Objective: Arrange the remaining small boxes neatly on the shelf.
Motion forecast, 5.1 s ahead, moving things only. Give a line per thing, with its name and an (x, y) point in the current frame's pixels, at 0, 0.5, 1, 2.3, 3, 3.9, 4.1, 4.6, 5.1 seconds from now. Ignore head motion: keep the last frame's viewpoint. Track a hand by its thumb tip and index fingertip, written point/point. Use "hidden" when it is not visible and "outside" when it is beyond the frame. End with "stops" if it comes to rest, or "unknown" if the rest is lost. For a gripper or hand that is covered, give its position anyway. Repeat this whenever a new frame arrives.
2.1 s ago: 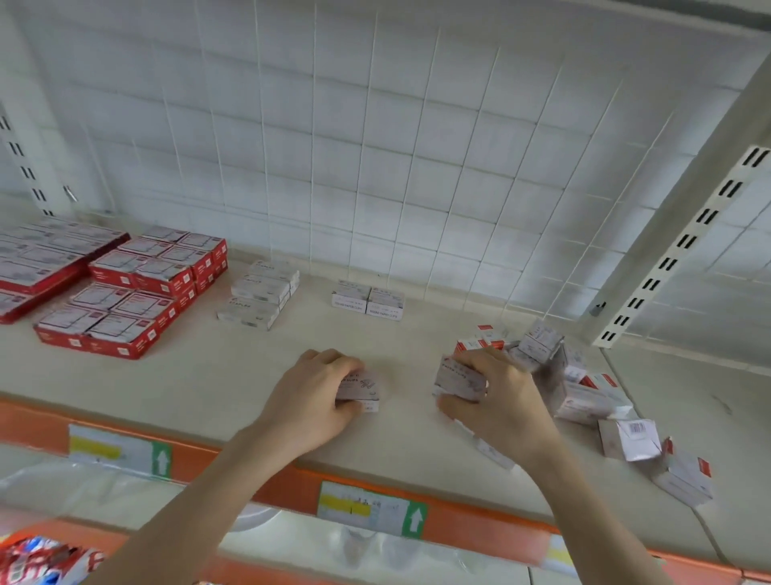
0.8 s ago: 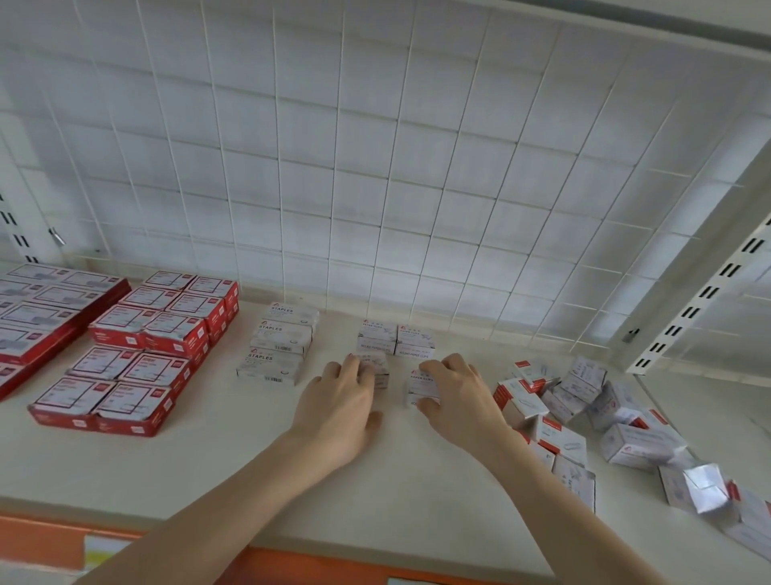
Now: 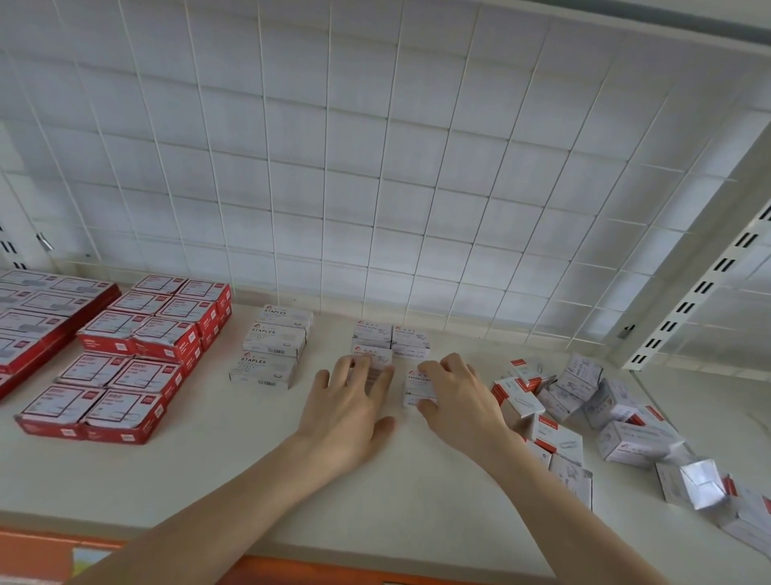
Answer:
small white paper clip box: (419, 387) (418, 389) (416, 379) (405, 358) (410, 363) stops
small white paper clip box: (573, 480) (573, 480) (573, 480) (573, 480) (573, 480) (606, 505) (614, 486) (547, 460) (476, 447)
left hand: (384, 425)/(368, 399) (386, 417)/(368, 394) (394, 398)/(389, 349) (389, 391)/(386, 348) (468, 422)/(459, 384) (554, 503)/(567, 441) (586, 528)/(585, 419) (528, 488)/(531, 433) (478, 463)/(482, 416)
right hand: (420, 390)/(418, 359) (419, 390)/(418, 358) (419, 385)/(422, 357) (408, 366)/(411, 349) (487, 414)/(489, 385) (572, 504)/(583, 455) (566, 481)/(591, 444) (541, 432)/(544, 421) (482, 423)/(476, 412)

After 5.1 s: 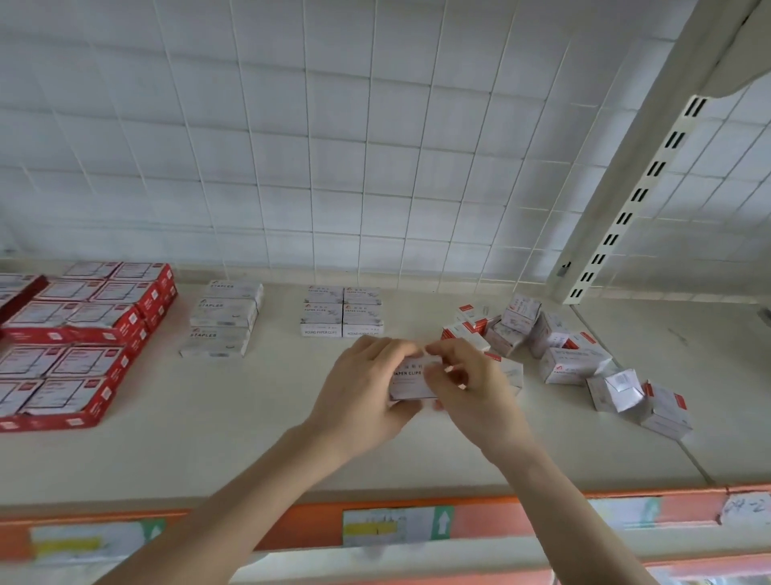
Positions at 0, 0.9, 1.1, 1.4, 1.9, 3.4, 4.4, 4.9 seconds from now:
small white paper clip box: (413, 379) (482, 380) (486, 384) (508, 398) (481, 389) hidden (427, 406) (334, 379)
small white paper clip box: (616, 391) (616, 391) (608, 374) (597, 375) (587, 401) (542, 405) (502, 387) (414, 371)
left hand: (421, 396)/(422, 354) (476, 390)/(472, 347) (479, 404)/(474, 365) (516, 391)/(502, 367) (615, 431)/(589, 368) (548, 390)/(521, 359) (429, 408)/(418, 359) (350, 381)/(346, 340)
right hand: (427, 362)/(419, 352) (549, 379)/(546, 358) (599, 373)/(609, 343) (586, 382)/(600, 348) (609, 396)/(585, 370) (540, 426)/(532, 382) (497, 411)/(501, 361) (404, 386)/(406, 346)

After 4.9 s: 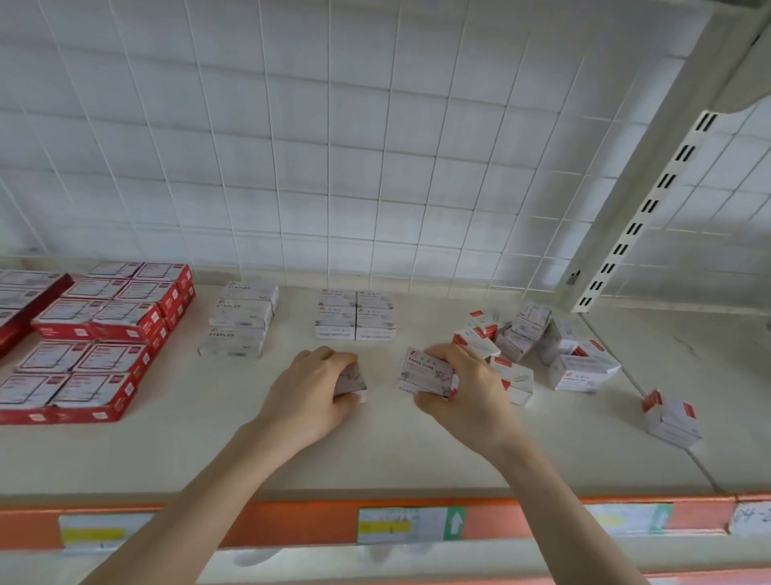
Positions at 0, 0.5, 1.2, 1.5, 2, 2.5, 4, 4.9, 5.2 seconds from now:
small white paper clip box: (351, 380) (343, 354) (335, 342) stops
small white paper clip box: (426, 374) (391, 385) (389, 380) (389, 372) (373, 345) stops
small white paper clip box: (576, 374) (576, 374) (576, 374) (576, 374) (576, 374) (576, 374) (576, 374) (576, 374) (597, 399)
small white paper clip box: (557, 341) (557, 341) (557, 341) (557, 341) (557, 341) (557, 341) (560, 337) (581, 353) (601, 367)
left hand: (365, 382)/(361, 342) (345, 351)/(362, 330) (345, 434)/(332, 379) (345, 423)/(330, 372) (344, 424)/(332, 369) (346, 423)/(332, 368) (542, 337)/(531, 307) (583, 355)/(566, 347) (615, 402)/(609, 365)
right hand: (418, 388)/(421, 349) (389, 390)/(386, 351) (389, 385)/(382, 345) (391, 377)/(386, 337) (380, 353)/(381, 328) (380, 348)/(381, 327) (563, 338)/(561, 312) (604, 362)/(591, 334) (618, 375)/(610, 349)

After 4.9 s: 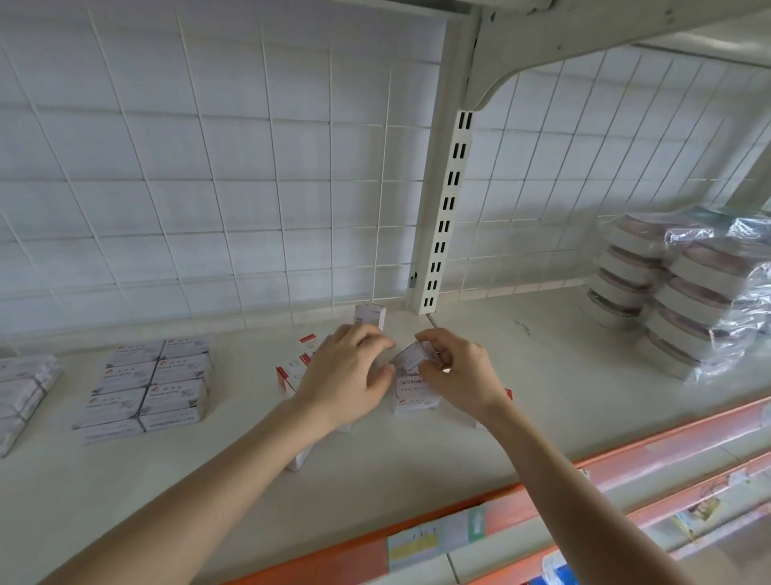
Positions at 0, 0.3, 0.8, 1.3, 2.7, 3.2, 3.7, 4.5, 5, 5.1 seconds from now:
small white paper clip box: (414, 394) (426, 405) (406, 444) (370, 458) hidden (372, 456) (356, 441) (92, 479) (73, 472) (79, 465)
small white paper clip box: (413, 358) (432, 370) (439, 395) (424, 429) (392, 440) (432, 438) (418, 405) (169, 452) (148, 455) (147, 451)
left hand: (392, 366)/(387, 358) (432, 406)/(429, 368) (403, 424)/(405, 392) (381, 483)/(368, 413) (375, 429)/(395, 429) (377, 456)/(349, 425) (366, 447)/(342, 397) (75, 487)/(90, 429) (59, 480)/(49, 426) (67, 473)/(56, 422)
right hand: (427, 365)/(414, 338) (439, 376)/(431, 350) (452, 389)/(440, 366) (439, 417)/(428, 391) (392, 461)/(386, 389) (423, 448)/(418, 402) (407, 416)/(403, 370) (164, 466)/(160, 416) (155, 463)/(160, 417) (154, 457)/(159, 413)

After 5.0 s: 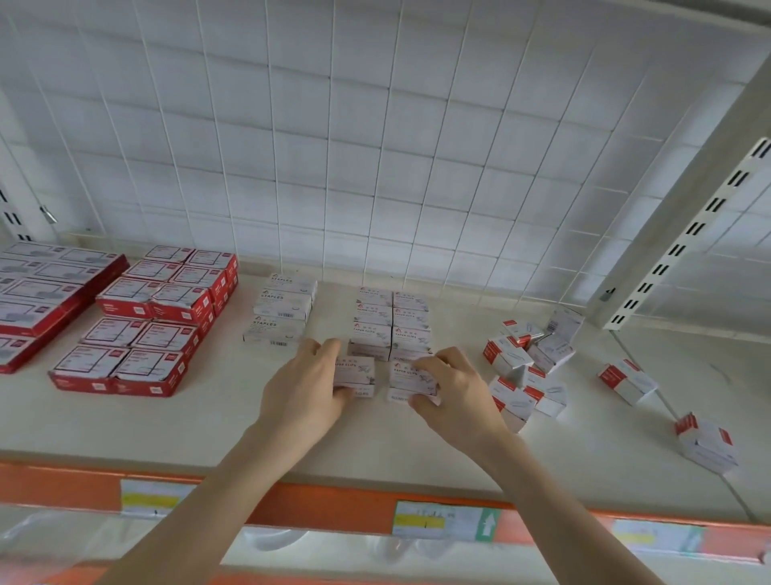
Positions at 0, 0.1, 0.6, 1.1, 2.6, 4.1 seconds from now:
small white paper clip box: (354, 375) (359, 372) (373, 365) (374, 365) (368, 360) (368, 360)
small white paper clip box: (551, 353) (551, 353) (551, 353) (551, 353) (551, 353) (582, 342)
small white paper clip box: (564, 326) (564, 326) (564, 326) (564, 326) (564, 326) (597, 319)
left hand: (348, 378)/(339, 336) (353, 374)/(344, 334) (372, 368)/(360, 324) (372, 366)/(361, 324) (533, 375)/(526, 344) (587, 353)/(580, 323)
right hand: (411, 389)/(410, 354) (410, 384)/(410, 350) (412, 373)/(413, 343) (415, 373)/(415, 346) (560, 365)/(559, 346) (607, 310)/(594, 294)

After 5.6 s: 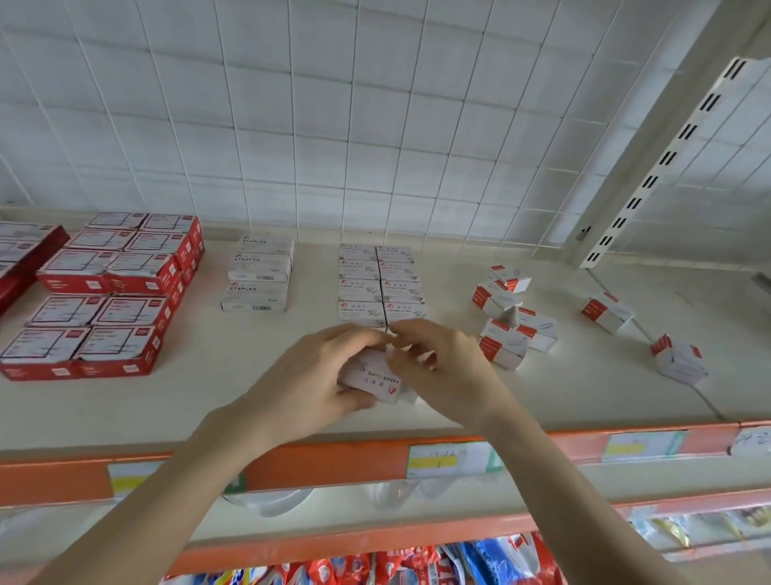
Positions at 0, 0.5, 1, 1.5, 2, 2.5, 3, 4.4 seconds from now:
small white paper clip box: (371, 376) (381, 328) (357, 334) (344, 361) (346, 386) (346, 386) hidden (364, 359)
small white paper clip box: (408, 392) (415, 387) (421, 381) (429, 360) (369, 330) (418, 343) (395, 320) (426, 364)
left hand: (380, 405)/(400, 341) (365, 359)/(381, 299) (364, 356)/(349, 312) (362, 348)/(357, 322) (376, 307)/(366, 306) (366, 313)/(369, 319) (411, 336)/(399, 320) (364, 355)/(359, 310)
right hand: (387, 349)/(380, 339) (379, 329)/(383, 298) (418, 343)/(421, 313) (404, 367)/(421, 317) (355, 365)/(353, 295) (410, 363)/(413, 314) (396, 315)/(401, 299) (422, 376)/(419, 330)

